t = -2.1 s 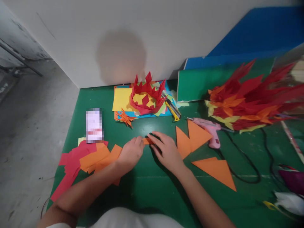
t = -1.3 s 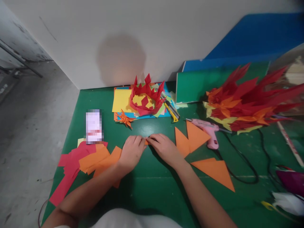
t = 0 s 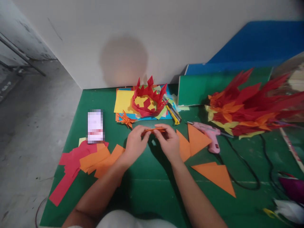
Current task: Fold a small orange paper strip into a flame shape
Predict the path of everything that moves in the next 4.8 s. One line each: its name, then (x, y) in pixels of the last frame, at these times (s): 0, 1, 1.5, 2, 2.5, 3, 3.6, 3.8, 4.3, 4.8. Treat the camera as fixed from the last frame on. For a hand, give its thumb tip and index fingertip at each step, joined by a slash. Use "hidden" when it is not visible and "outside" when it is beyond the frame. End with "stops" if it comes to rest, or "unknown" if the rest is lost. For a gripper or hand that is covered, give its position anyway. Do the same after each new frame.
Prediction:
small folded orange paper strip: (153, 130) (150, 135) (149, 136) (148, 136) (149, 136) (147, 135) (147, 135) (146, 135) (144, 133) (144, 134)
left hand: (149, 132)/(152, 132) (148, 132)/(146, 138) (149, 133)/(146, 136) (150, 133)/(146, 137) (152, 136)/(148, 138) (147, 133)/(145, 136) (147, 133)/(145, 136) (147, 134)/(145, 136) (145, 132)/(146, 129) (146, 134)/(146, 130)
right hand: (155, 130)/(154, 126) (151, 137)/(151, 132) (151, 136)/(151, 133) (149, 137)/(149, 135) (151, 136)/(152, 132) (150, 136)/(152, 135) (151, 136)/(149, 136) (151, 136)/(150, 137) (149, 138)/(146, 137) (152, 137)/(150, 134)

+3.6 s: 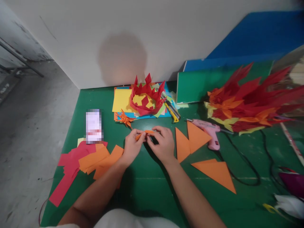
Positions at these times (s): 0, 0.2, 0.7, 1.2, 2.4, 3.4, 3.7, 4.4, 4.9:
left hand: (146, 132)/(144, 135) (146, 133)/(144, 135) (144, 131)/(144, 128) (145, 133)/(145, 129) (145, 130)/(143, 128) (148, 133)/(144, 131) (146, 133)/(144, 132) (147, 136)/(144, 134) (145, 136)/(143, 132)

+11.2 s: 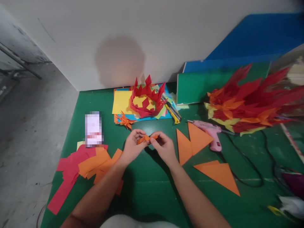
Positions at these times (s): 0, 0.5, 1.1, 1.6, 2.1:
left hand: (152, 140)/(144, 135) (149, 139)/(147, 136) (150, 139)/(142, 131) (150, 137)/(140, 129) (147, 136)/(137, 130)

